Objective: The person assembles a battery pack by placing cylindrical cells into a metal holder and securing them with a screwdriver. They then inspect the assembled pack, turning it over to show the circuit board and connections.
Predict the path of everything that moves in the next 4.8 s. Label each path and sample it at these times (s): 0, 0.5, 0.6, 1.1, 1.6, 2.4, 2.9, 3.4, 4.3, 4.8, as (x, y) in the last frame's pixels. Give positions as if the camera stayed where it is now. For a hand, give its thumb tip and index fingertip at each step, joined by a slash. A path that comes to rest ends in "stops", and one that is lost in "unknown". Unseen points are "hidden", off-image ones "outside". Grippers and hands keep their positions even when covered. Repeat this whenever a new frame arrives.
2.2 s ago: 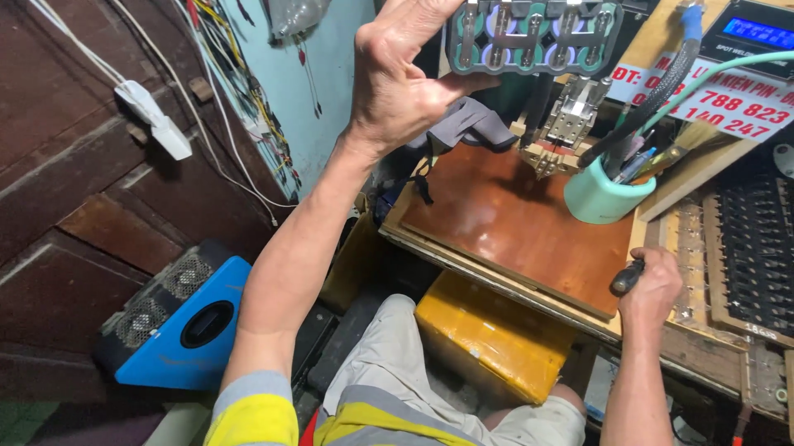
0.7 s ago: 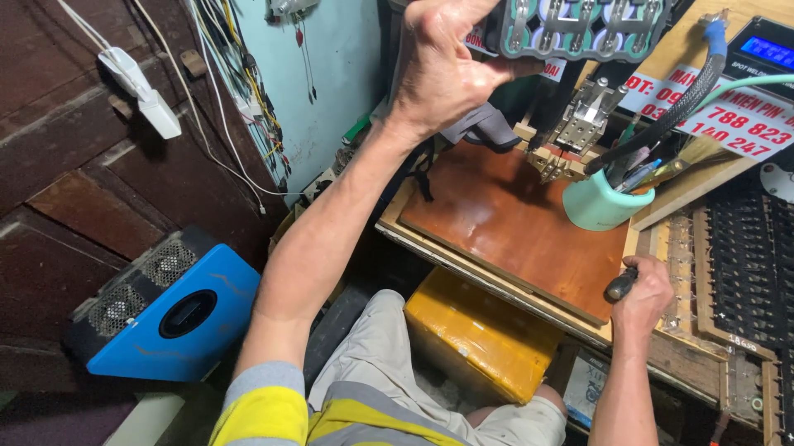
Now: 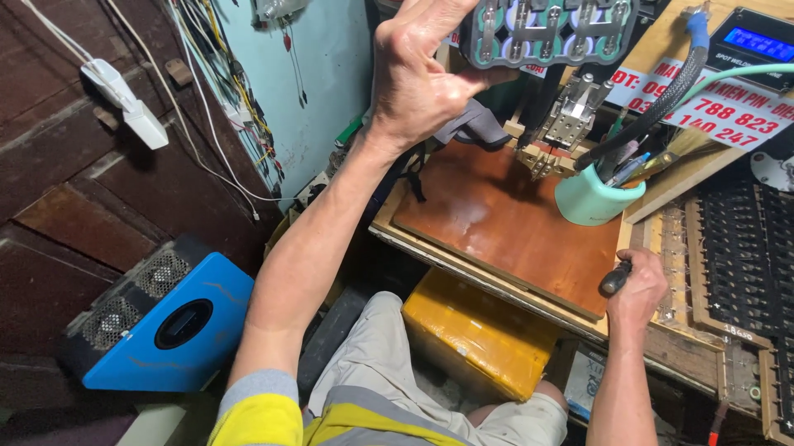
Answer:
battery pack with purple cells and circuit board: (548, 30) (522, 53) (519, 61) (497, 86) (516, 102) (527, 63) (520, 40) (531, 47) (529, 24) (527, 21)
left hand: (520, 64)/outside (480, 98)/(467, 47) (482, 101)/(480, 88) (510, 150)/(513, 94) (535, 128)/(536, 81) (568, 102)/(530, 18) (559, 86)/(539, 18) (559, 100)/(553, 50) (553, 81)/(556, 31) (560, 73)/(564, 33)

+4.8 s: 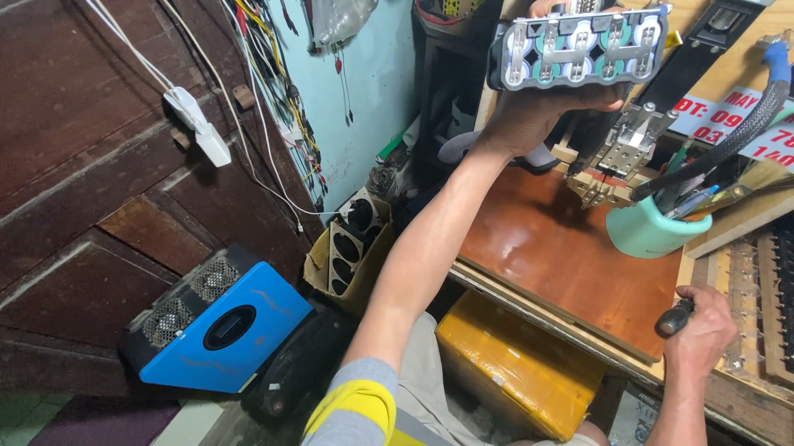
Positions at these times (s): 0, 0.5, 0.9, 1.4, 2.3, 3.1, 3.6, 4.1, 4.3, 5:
battery pack with purple cells and circuit board: (577, 50) (573, 61) (572, 61) (569, 63) (566, 63) (526, 94) (480, 144) (473, 153) (489, 156) (536, 184)
black-handled screwdriver: (680, 313) (680, 312) (679, 314) (679, 313) (680, 313) (681, 315) (683, 306) (670, 297) (670, 288) (670, 288)
left hand: (611, 101)/(617, 61) (607, 106)/(595, 43) (605, 107)/(600, 53) (600, 112)/(589, 50) (603, 109)/(598, 52) (557, 133)/(538, 74) (471, 150)/(446, 118) (440, 150)/(433, 129) (435, 158)/(445, 137) (482, 202)/(500, 184)
right hand: (692, 297)/(683, 287) (693, 297)/(683, 288) (692, 300)/(682, 288) (690, 303)/(681, 287) (691, 302)/(683, 287) (688, 302)/(680, 289) (689, 284)/(723, 265) (676, 302)/(710, 269) (655, 288)/(694, 272) (545, 219)/(531, 203)

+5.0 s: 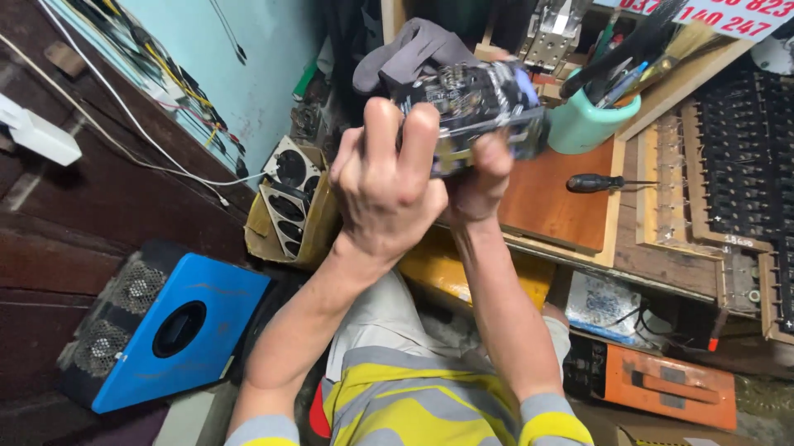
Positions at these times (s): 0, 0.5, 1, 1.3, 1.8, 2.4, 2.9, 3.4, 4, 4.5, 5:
battery pack with purple cells and circuit board: (469, 109) (491, 68) (493, 66) (497, 50) (487, 42) (491, 38) (499, 13) (498, 7) (497, 16) (493, 24) (462, 81)
left hand: (410, 148)/(425, 123) (388, 113)/(361, 101) (458, 128)/(459, 61) (462, 98)/(460, 76) (452, 111)/(473, 75) (469, 98)/(463, 68) (469, 72)/(468, 38) (464, 62)/(456, 41) (465, 70)/(456, 49) (444, 72)/(440, 56) (453, 158)/(409, 93)
right hand: (485, 145)/(468, 129) (544, 58)/(444, 14) (553, 39)/(489, 1) (551, 28)/outside (540, 15)/outside (547, 7)/outside outside outside outside outside (492, 97)/(509, 8)

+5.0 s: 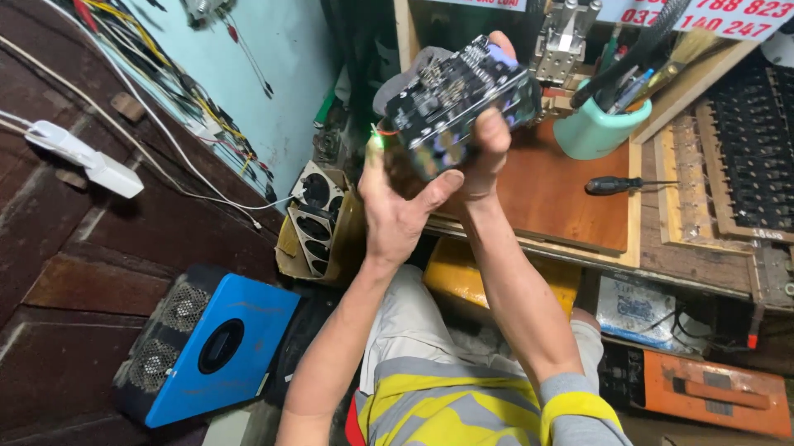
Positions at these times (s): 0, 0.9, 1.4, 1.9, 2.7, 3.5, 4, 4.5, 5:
battery pack with purple cells and circuit board: (459, 104) (436, 118) (374, 104) (406, 102) (412, 121) (441, 74) (476, 18) outside (464, 57)
black-handled screwdriver: (627, 185) (627, 185) (627, 185) (627, 185) (627, 185) (627, 185) (627, 185) (627, 185) (625, 216)
left hand: (456, 174)/(412, 118) (356, 127)/(406, 75) (389, 90)/(412, 71) (390, 151)/(373, 104) (397, 161)/(381, 127) (406, 85)/(422, 71) (395, 18)/outside outside (363, 61)/(411, 37)
right hand: (487, 117)/(498, 36) (567, 220)/(589, 161) (573, 208)/(612, 165) (578, 203)/(610, 173) (579, 206)/(609, 176) (576, 201)/(604, 172) (576, 200)/(605, 170) (579, 200)/(608, 172) (600, 202)/(611, 216)

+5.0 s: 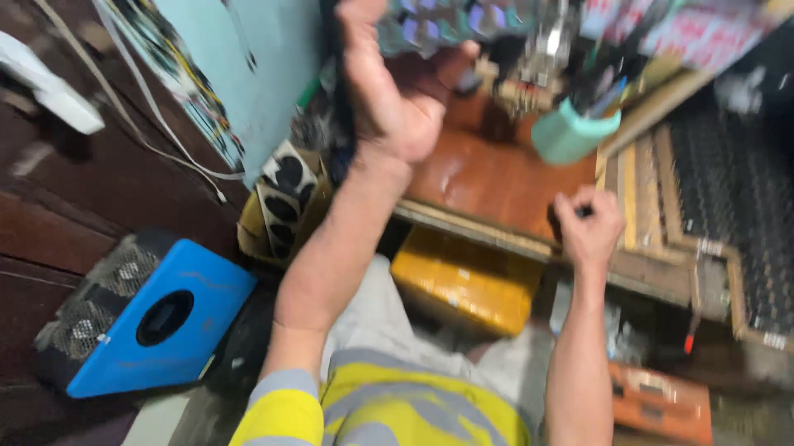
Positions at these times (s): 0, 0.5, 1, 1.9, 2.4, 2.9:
battery pack with purple cells and circuit board: (453, 20) (427, 155) (508, 184) stops
left hand: (354, 3)/outside (397, 163)/(386, 130) (503, 203)/(494, 158) (424, 100)/(418, 90) unknown
right hand: (565, 198)/(573, 212) (567, 195)/(571, 200) (569, 196)/(572, 200) (569, 190)/(569, 193) stops

